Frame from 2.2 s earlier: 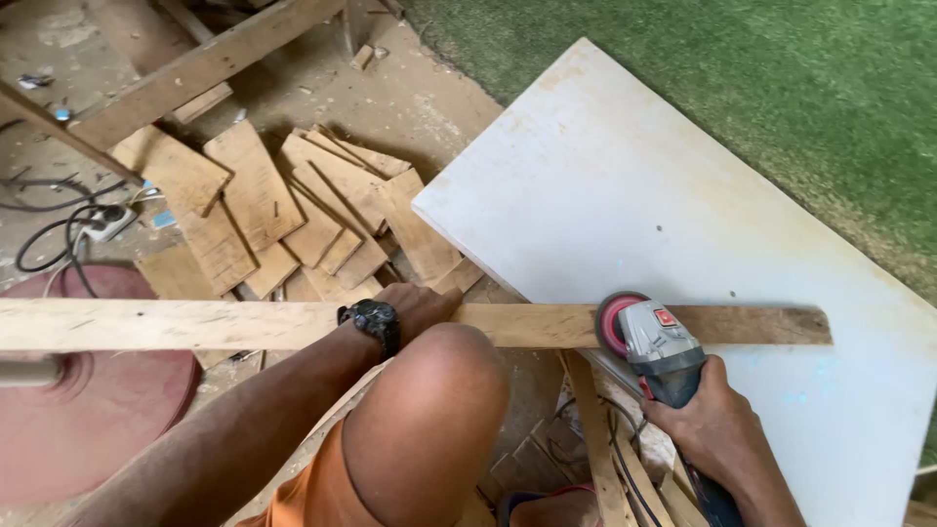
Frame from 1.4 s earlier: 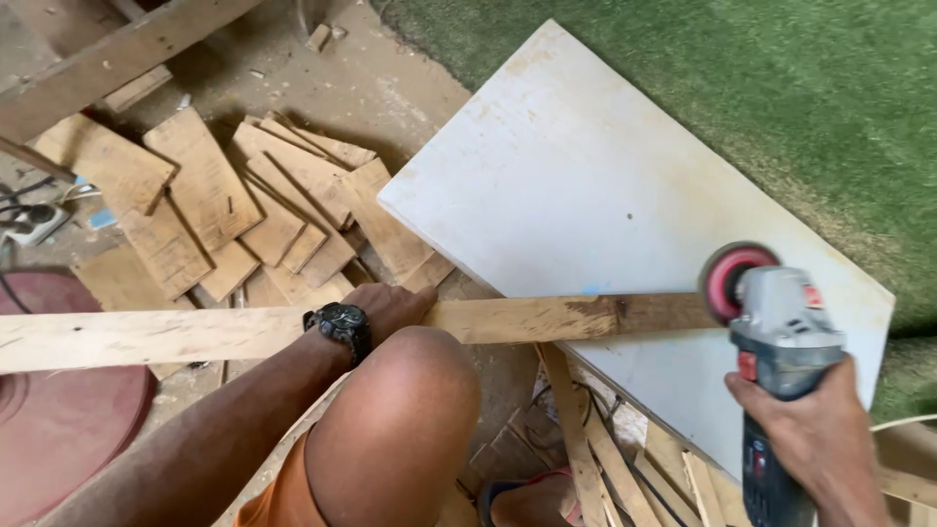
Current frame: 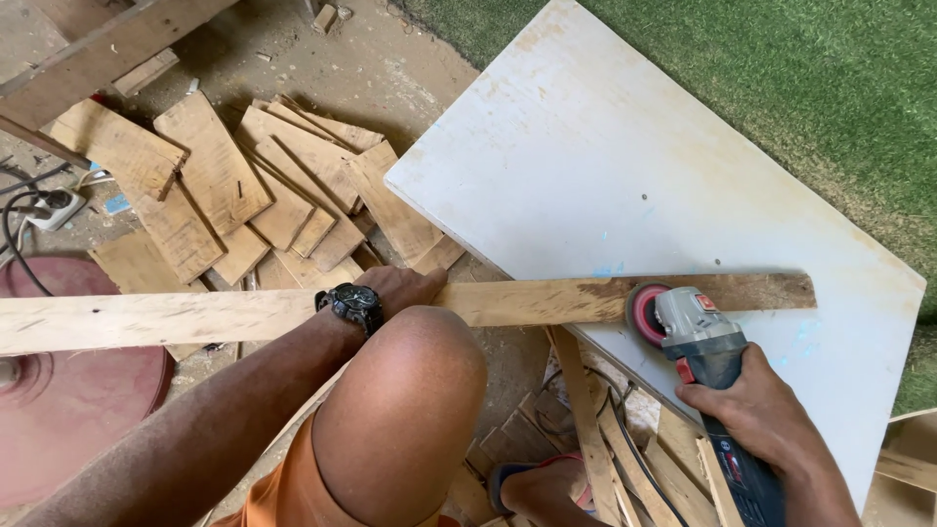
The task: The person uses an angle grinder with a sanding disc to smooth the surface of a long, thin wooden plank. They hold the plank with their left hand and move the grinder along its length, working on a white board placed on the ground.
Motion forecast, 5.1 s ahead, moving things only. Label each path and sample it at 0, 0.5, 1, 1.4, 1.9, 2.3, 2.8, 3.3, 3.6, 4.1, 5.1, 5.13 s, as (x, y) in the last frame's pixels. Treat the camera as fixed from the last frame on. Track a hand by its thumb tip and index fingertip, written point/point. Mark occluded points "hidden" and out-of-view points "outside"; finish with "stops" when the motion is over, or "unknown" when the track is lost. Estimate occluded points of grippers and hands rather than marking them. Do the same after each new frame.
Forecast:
angle grinder with sanding disc: (710, 362) (709, 361) (732, 362) (725, 359) (736, 361) (708, 365) (699, 363) (664, 342) (643, 355) (691, 367) (730, 355) (729, 350)
right hand: (682, 386)/(714, 353) (681, 386)/(716, 359) (698, 385)/(743, 368) (692, 384)/(740, 363) (698, 383)/(758, 370) (673, 392)/(726, 368) (661, 390)/(715, 363) (629, 371)/(675, 328) (612, 387)/(655, 344) (659, 396)/(694, 353) (692, 376)/(748, 357) (691, 373)/(749, 353)

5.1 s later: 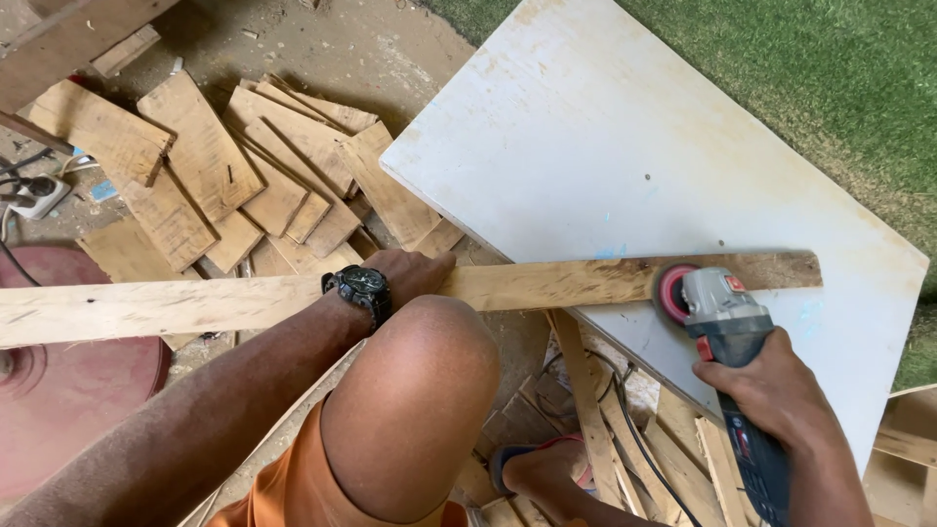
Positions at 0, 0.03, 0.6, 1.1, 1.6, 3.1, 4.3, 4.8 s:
angle grinder with sanding disc: (733, 341) (732, 336) (737, 322) (725, 310) (719, 375) (735, 370) (740, 312) (738, 349)
right hand: (695, 363)/(751, 343) (695, 360)/(752, 339) (702, 349)/(758, 330) (691, 339)/(741, 311) (678, 399)/(732, 366) (699, 392)/(748, 377) (705, 336)/(756, 303) (701, 369)/(752, 359)

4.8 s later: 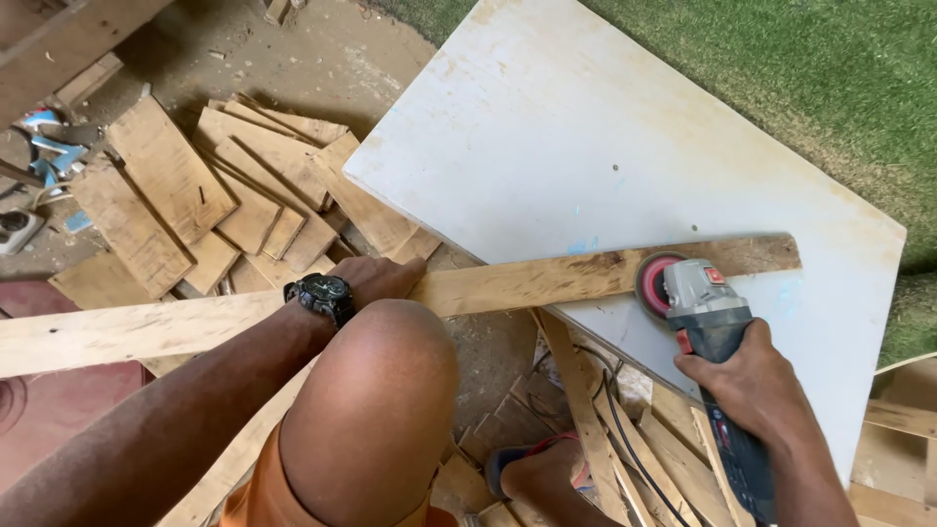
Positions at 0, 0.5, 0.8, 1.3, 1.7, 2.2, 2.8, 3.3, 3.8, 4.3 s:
angle grinder with sanding disc: (714, 334) (713, 317) (740, 300) (743, 286) (751, 291) (734, 312) (737, 313) (735, 314) (815, 305) (802, 304)
right hand: (678, 357)/(731, 342) (676, 344)/(730, 318) (703, 325)/(765, 310) (704, 312)/(765, 296) (711, 319)/(763, 299) (693, 340)/(742, 313) (699, 342)/(748, 312) (698, 338)/(750, 316) (771, 325)/(837, 321) (759, 324)/(814, 316)

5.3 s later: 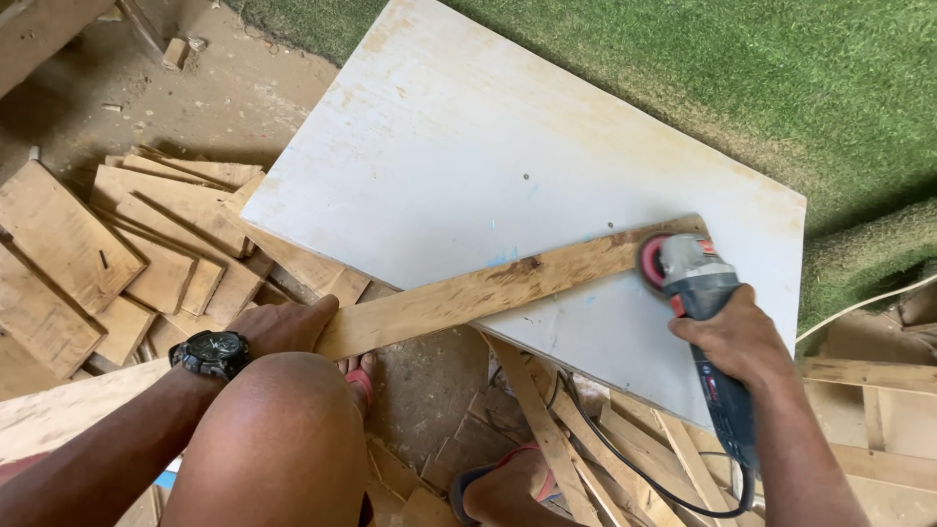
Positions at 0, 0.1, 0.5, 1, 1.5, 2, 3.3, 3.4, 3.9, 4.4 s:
long thin wooden plank: (366, 325) (366, 326) (367, 325) (330, 325) (315, 338) stops
angle grinder with sanding disc: (706, 297) (691, 296) (757, 292) (702, 316) (644, 309) (660, 311) (722, 287) (697, 288) (738, 290) (741, 290)
left hand: (328, 361)/(321, 326) (330, 367)/(321, 326) (333, 360)/(318, 325) (294, 356)/(283, 334) (269, 361)/(274, 341) (273, 366)/(264, 351) (271, 366)/(273, 341) (267, 369)/(267, 346) (263, 367)/(262, 347) (259, 362)/(261, 347)
right hand: (670, 324)/(724, 305) (660, 324)/(709, 307) (714, 313)/(725, 307) (666, 343)/(723, 324) (613, 337)/(660, 308) (628, 343)/(674, 316) (684, 316)/(726, 303) (660, 319)/(709, 295) (697, 319)/(729, 310) (699, 319)/(727, 307)

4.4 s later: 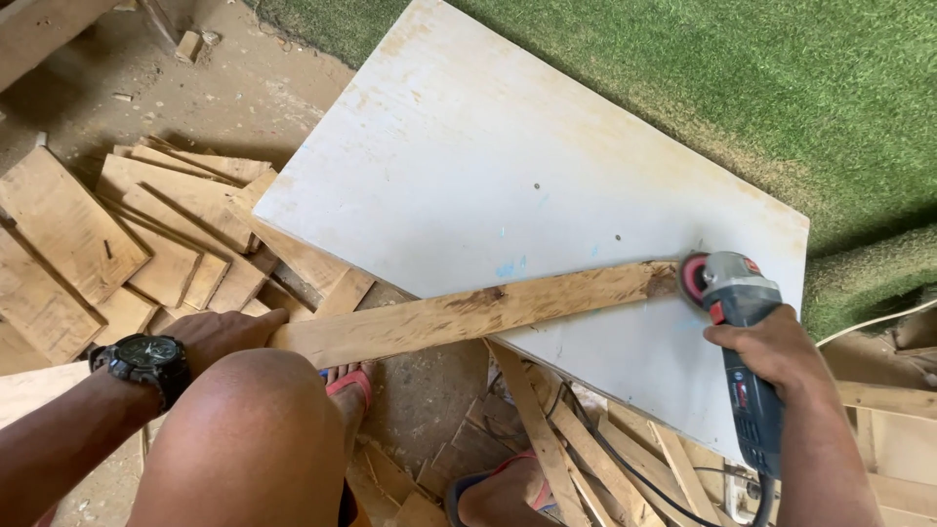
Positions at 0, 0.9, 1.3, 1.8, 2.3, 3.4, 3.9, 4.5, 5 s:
angle grinder with sanding disc: (745, 309) (687, 304) (714, 335) (722, 332) (737, 329) (712, 319) (730, 322) (663, 317) (641, 305)
left hand: (263, 360)/(265, 345) (249, 365)/(251, 351) (270, 361)/(258, 349) (268, 373)/(266, 342) (269, 372)/(281, 331) (277, 370)/(274, 333) (265, 366)/(281, 326) (267, 365)/(281, 327) (270, 368)/(269, 338)
right hand: (704, 336)/(731, 325) (656, 333)/(701, 312) (680, 358)/(731, 343) (688, 358)/(738, 341) (703, 351)/(758, 341) (678, 343)/(728, 328) (692, 342)/(736, 330) (636, 345)/(682, 321) (611, 336)/(657, 301)

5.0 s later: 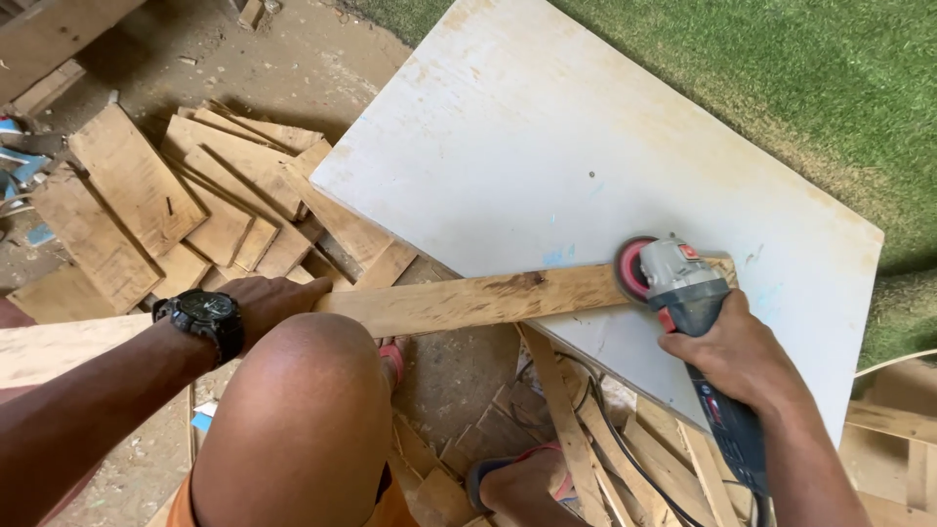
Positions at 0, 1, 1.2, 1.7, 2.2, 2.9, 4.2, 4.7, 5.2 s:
long thin wooden plank: (359, 312) (440, 293) (453, 296) (457, 298) (457, 298) (453, 293) (490, 246) (507, 260) (505, 259)
angle grinder with sanding disc: (694, 309) (670, 346) (644, 336) (653, 311) (655, 327) (664, 328) (782, 354) (727, 365) (645, 344)
left hand: (315, 335)/(315, 306) (430, 340)/(426, 285) (443, 342)/(439, 289) (446, 342)/(443, 295) (447, 341)/(441, 293) (450, 342)/(437, 288) (470, 268)/(475, 274) (490, 275)/(479, 277) (487, 278)/(474, 291)
right hand: (660, 338)/(711, 307) (635, 369)/(681, 357) (610, 361)/(658, 351) (618, 333)/(663, 314) (618, 351)/(665, 334) (627, 355)/(672, 326) (724, 366)/(766, 354) (682, 385)/(733, 357) (604, 355)/(662, 346)

